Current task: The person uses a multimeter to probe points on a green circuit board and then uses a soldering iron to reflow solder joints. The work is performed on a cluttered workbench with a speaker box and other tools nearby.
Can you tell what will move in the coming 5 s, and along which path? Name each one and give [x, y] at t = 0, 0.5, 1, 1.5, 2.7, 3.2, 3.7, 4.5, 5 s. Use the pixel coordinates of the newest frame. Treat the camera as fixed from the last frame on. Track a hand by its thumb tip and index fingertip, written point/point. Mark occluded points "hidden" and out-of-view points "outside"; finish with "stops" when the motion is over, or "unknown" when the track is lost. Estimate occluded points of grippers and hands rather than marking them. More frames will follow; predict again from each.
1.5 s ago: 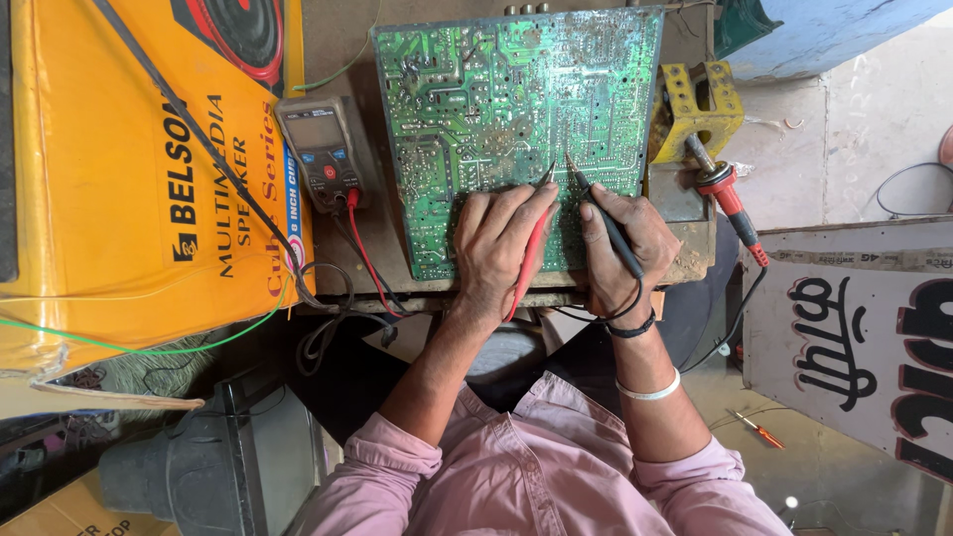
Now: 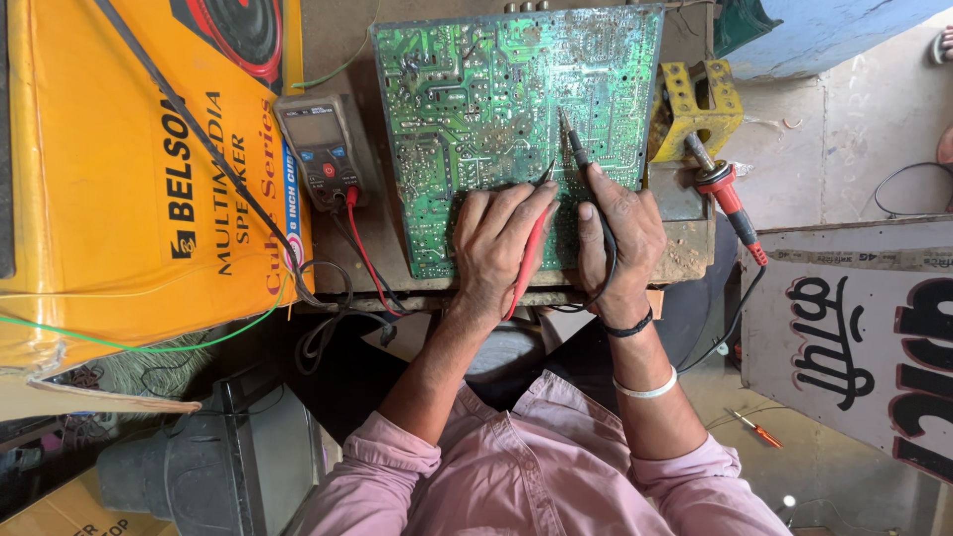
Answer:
black multimeter probe: [590, 182] [588, 182] [600, 175] [648, 228] [654, 293] [647, 276] stops
right hand: [584, 203]/[596, 167] [582, 202]/[590, 165] [594, 194]/[608, 157] [643, 242]/[660, 206] [642, 241]/[622, 232] [625, 233]/[623, 230] stops

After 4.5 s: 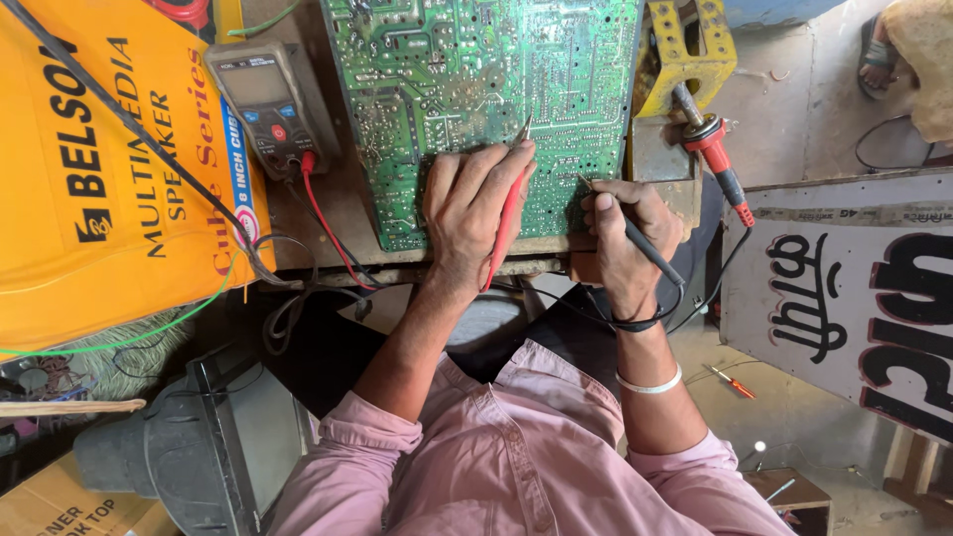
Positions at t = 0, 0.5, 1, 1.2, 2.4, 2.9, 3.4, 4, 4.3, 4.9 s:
black multimeter probe: [633, 234] [633, 235] [625, 235] [627, 234] [628, 236] [613, 244] [631, 241] [667, 232] [652, 237] [674, 219]
right hand: [604, 190]/[602, 188] [606, 192]/[604, 191] [599, 195]/[602, 191] [606, 191]/[606, 188] [605, 193]/[605, 194] [590, 201]/[596, 198] [607, 194]/[603, 191] [645, 185]/[634, 187] [633, 188]/[628, 190] [653, 176]/[639, 178]

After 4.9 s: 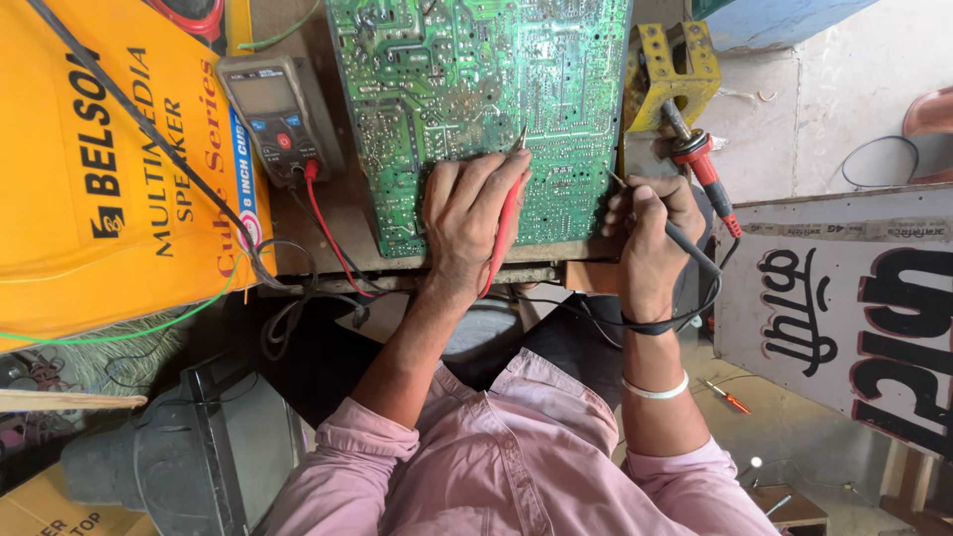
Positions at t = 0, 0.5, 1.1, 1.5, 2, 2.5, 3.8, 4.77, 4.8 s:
black multimeter probe: [667, 228] [654, 224] [645, 215] [602, 172] [594, 168] [590, 159] [590, 170] [602, 169] [605, 169]
left hand: [525, 170]/[523, 149] [526, 171]/[522, 148] [522, 176]/[521, 147] [522, 174]/[519, 146] [525, 170]/[520, 144] [522, 172]/[522, 148] [520, 175]/[521, 149] [543, 163]/[547, 145] [545, 162]/[549, 144]
right hand: [646, 186]/[633, 187] [636, 178]/[625, 182] [623, 175]/[639, 160] [577, 131]/[603, 106] [569, 141]/[595, 129] [564, 138]/[587, 127] [568, 144]/[588, 146] [581, 140]/[601, 136] [582, 140]/[602, 136]

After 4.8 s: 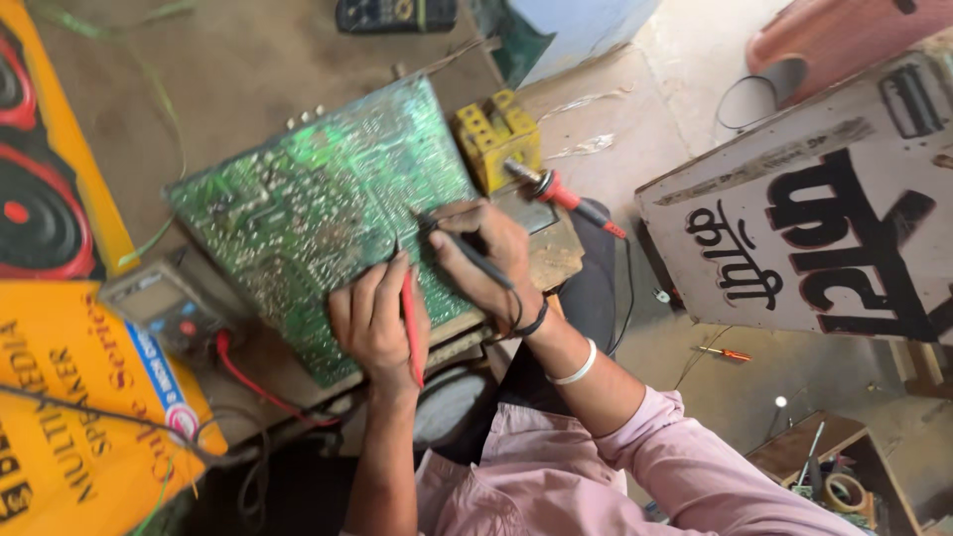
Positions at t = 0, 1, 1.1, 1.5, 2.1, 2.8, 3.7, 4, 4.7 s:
red multimeter probe: [408, 310] [403, 317] [403, 314] [400, 312] [391, 341] [378, 348] [377, 358] [381, 354] [384, 344]
black multimeter probe: [465, 247] [490, 268] [497, 265] [447, 225] [437, 294] [378, 292] [373, 301] [378, 302] [382, 299]
red and black soldering iron: [555, 191] [555, 191] [555, 191] [555, 191] [555, 191] [543, 174] [581, 198] [645, 227] [654, 249]
left hand: [411, 264]/[405, 252] [404, 277]/[392, 263] [402, 274]/[389, 262] [401, 272]/[386, 256] [407, 294]/[388, 279] [396, 289]/[384, 295] [391, 297]/[380, 300] [395, 299]/[384, 302] [399, 296]/[385, 298]
right hand: [435, 233]/[449, 224] [450, 238]/[459, 230] [455, 235]/[465, 227] [421, 216]/[435, 201] [423, 302]/[437, 282] [555, 207]/[535, 201] [592, 279]/[591, 238] [673, 237]/[647, 229] [666, 255]/[659, 254]

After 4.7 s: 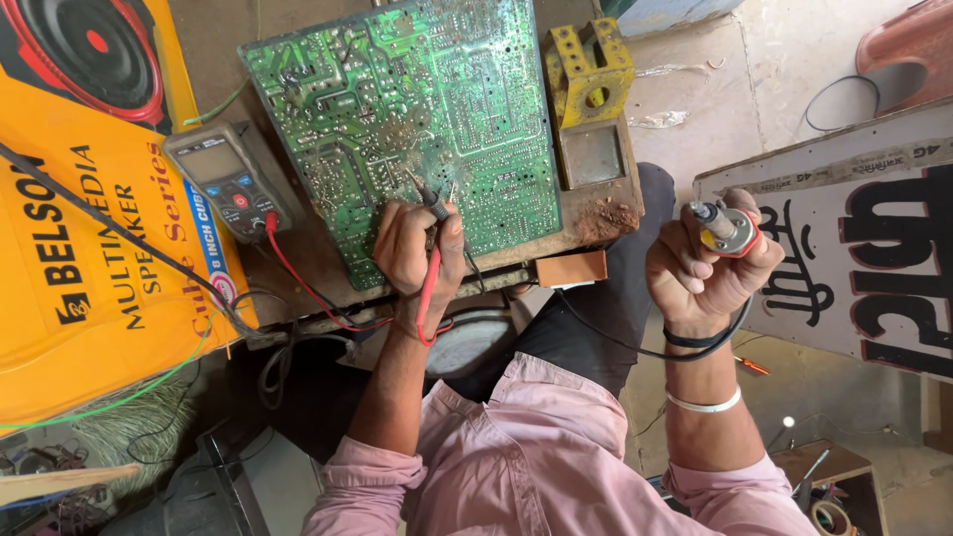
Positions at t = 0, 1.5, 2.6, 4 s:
red and black soldering iron: [730, 232] [593, 205] [573, 210] [584, 196]
right hand: [755, 235]/[748, 231] [605, 233]/[622, 198] [579, 237]/[596, 214] [595, 224]/[610, 197]

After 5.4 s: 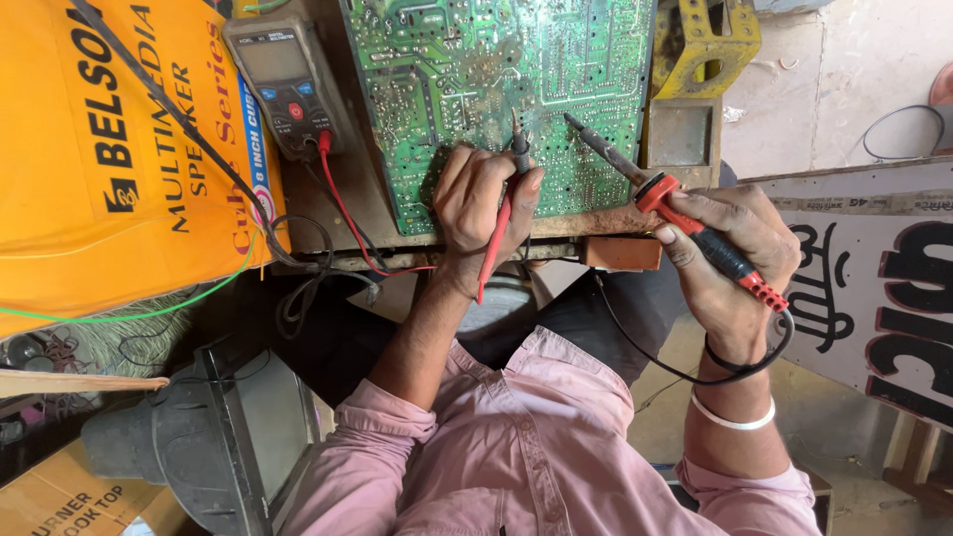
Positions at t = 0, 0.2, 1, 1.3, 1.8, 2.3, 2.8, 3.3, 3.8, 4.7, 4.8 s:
red and black soldering iron: [658, 194] [657, 194] [645, 199] [644, 197] [641, 204] [622, 217] [622, 217] [621, 214] [625, 219] [623, 207] [630, 208]
right hand: [653, 231]/[680, 204] [652, 228]/[678, 203] [641, 231]/[666, 210] [637, 230]/[663, 210] [636, 233]/[660, 209] [617, 247]/[633, 229] [616, 248]/[633, 228] [616, 247]/[633, 226] [620, 253]/[634, 232] [615, 247]/[631, 223] [616, 243]/[634, 221]

